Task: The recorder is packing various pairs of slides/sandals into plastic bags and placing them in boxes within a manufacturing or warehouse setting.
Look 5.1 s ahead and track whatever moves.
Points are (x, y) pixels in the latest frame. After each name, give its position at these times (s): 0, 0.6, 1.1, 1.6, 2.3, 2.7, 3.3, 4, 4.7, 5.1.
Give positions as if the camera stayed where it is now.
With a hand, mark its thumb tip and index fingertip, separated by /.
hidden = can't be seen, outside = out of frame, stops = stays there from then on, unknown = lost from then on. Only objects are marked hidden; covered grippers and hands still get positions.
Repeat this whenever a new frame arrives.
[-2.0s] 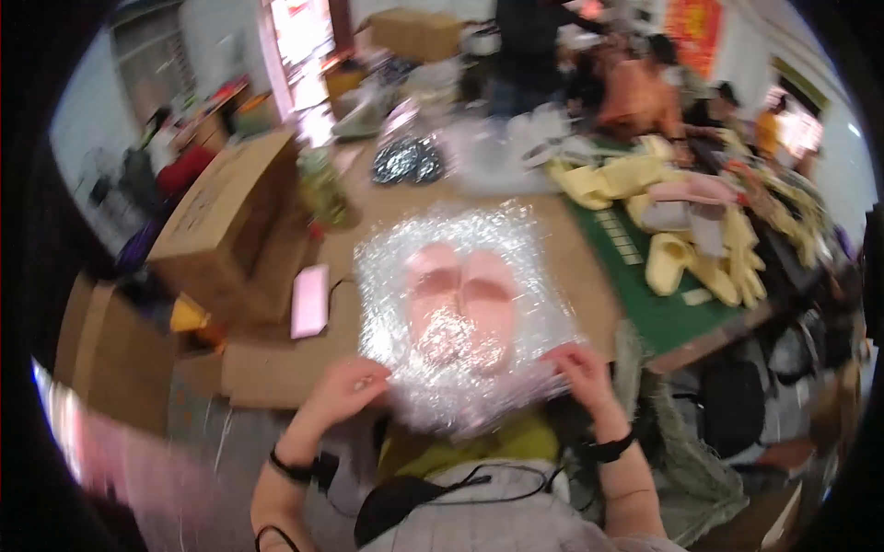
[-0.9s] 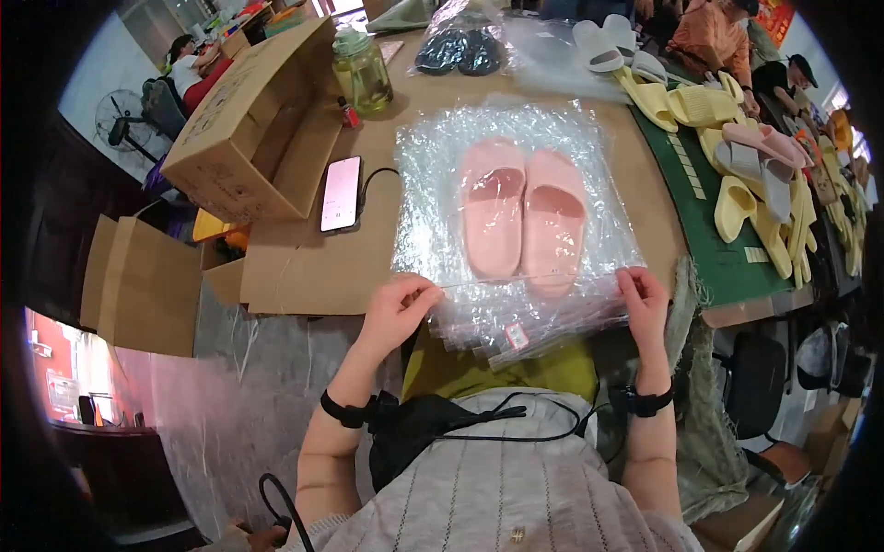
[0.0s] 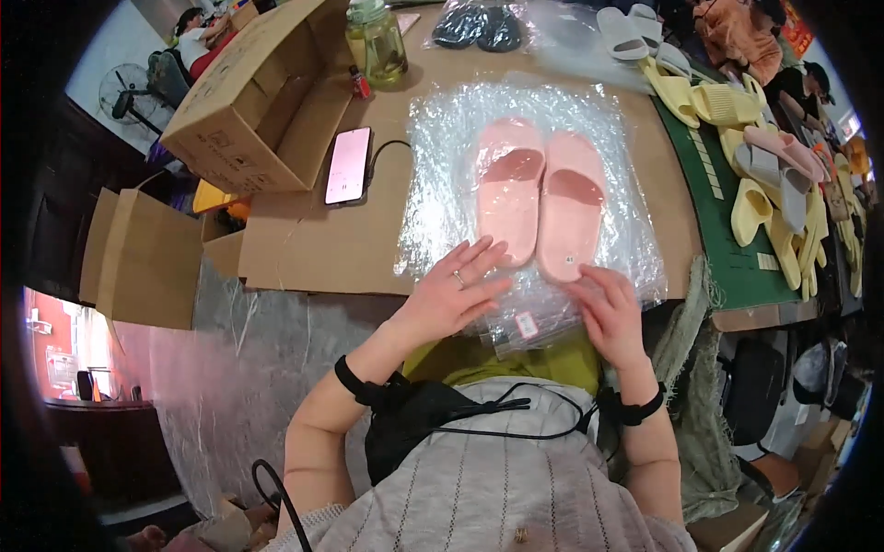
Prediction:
pink slides in clear plastic bag: (539, 201) (537, 193) (529, 187) (532, 185) (526, 181) (525, 179) (516, 175) (597, 198) (745, 398) (655, 422)
left hand: (491, 305)/(510, 279) (483, 287)/(497, 277) (483, 287)/(499, 274) (482, 284)/(500, 273) (478, 290)/(499, 276) (483, 297)/(502, 276) (486, 304)/(500, 275) (490, 299)/(508, 280) (483, 301)/(500, 282) (483, 300)/(500, 281)
right hand: (585, 305)/(574, 286) (568, 320)/(560, 293) (570, 315)/(561, 296) (614, 293)/(616, 273) (579, 260)/(585, 251) (501, 180)/(529, 171) (510, 164)/(520, 170) (608, 196)/(615, 202) (750, 396)/(753, 402) (654, 416)/(656, 418)

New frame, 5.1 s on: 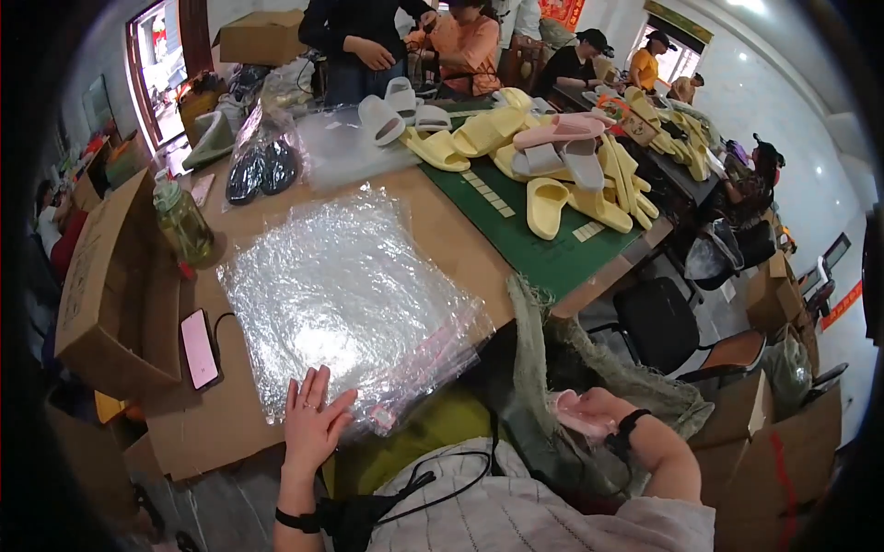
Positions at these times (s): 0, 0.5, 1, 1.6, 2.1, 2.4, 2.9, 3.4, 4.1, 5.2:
pink slides in clear plastic bag: (580, 414) (561, 379) hidden hidden hidden hidden hidden hidden hidden hidden
gray ribbed slide: (539, 161) (539, 161) (539, 161) (454, 190) (417, 203) (416, 202) (430, 192) (399, 271) (394, 262) (272, 362)
gray ribbed slide: (583, 164) (583, 164) (583, 164) (467, 209) (432, 174) (432, 174) (458, 224) (292, 319) stops
yellow slide: (546, 208) (546, 208) (547, 208) (418, 253) (418, 249) (354, 280) stops
yellow slide: (599, 208) (599, 208) (599, 208) (513, 218) (477, 227) stops
right hand: (574, 411)/(579, 410) (561, 353)/(573, 359) (514, 242)/(531, 231) (429, 312)/(427, 299) (472, 271)/(468, 254) (448, 225)/(443, 199) (462, 205)/(466, 198) (395, 289)/(386, 268) (402, 313)/(371, 276) (312, 363)/(277, 337)

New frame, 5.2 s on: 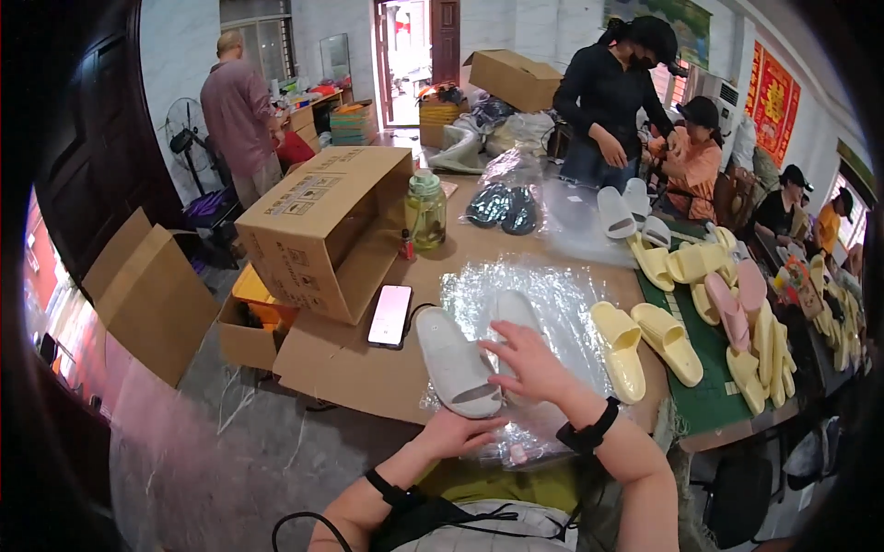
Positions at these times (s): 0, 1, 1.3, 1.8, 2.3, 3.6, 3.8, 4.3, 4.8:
gray ribbed slide: (456, 362) (521, 317) (517, 355) (511, 364) (510, 370) (617, 435) (609, 460) (557, 492) (551, 450)
gray ribbed slide: (515, 331) (540, 387) (568, 321) (564, 330) (535, 326) (658, 399) (650, 415) (595, 447) (600, 413)
left hand: (494, 438)/(506, 421) (494, 439)/(501, 423) (492, 438)/(502, 421) (493, 439)/(504, 422) (493, 439)/(503, 422) (523, 429)/(526, 405) (528, 430)/(528, 405) (532, 407)/(532, 394) (553, 425)/(565, 402)
right hand: (493, 382)/(480, 347) (530, 352)/(544, 336) (540, 355)/(551, 327) (545, 352)/(554, 339) (527, 354)/(530, 344) (642, 432)/(648, 412) (634, 453)/(639, 431) (585, 487)/(589, 461) (569, 429)/(580, 425)

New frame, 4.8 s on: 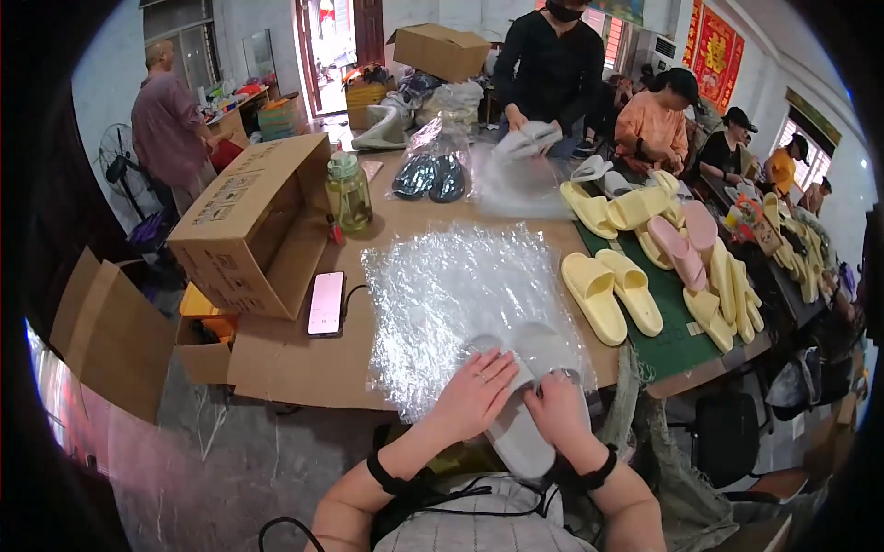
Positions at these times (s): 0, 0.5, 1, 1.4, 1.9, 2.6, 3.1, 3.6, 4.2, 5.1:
gray ribbed slide: (508, 418) (454, 298) (453, 316) stops
gray ribbed slide: (552, 373) (508, 286) (504, 313) stops
left hand: (506, 391)/(514, 366) (482, 383)/(498, 357) (439, 405)/(431, 353) (419, 410)/(420, 384) (412, 424)/(424, 416) (413, 372)/(415, 382) (417, 374)/(412, 383) (457, 405)/(463, 371) unknown
right hand: (527, 393)/(538, 387) (472, 303)/(488, 292) (563, 398)/(561, 389) (569, 404)/(556, 391) (572, 391)/(572, 387) (572, 355)/(571, 362) (551, 365)/(558, 348) (474, 419)/(475, 379) (522, 396)/(545, 355) (520, 395)/(537, 360)

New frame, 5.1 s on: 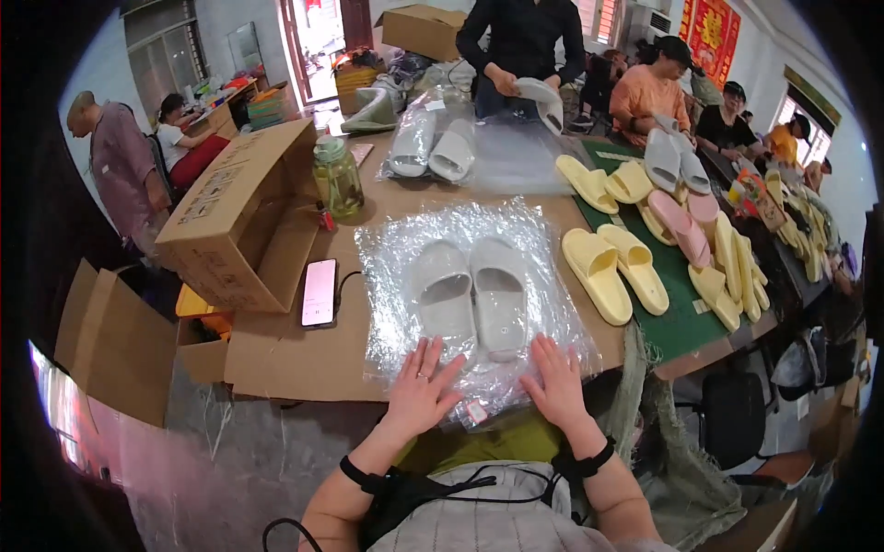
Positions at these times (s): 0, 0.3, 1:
gray ribbed slide: (500, 297) (500, 297) (497, 276)
right hand: (522, 379)/(539, 342) (492, 334)/(506, 315) (465, 279)/(480, 284)

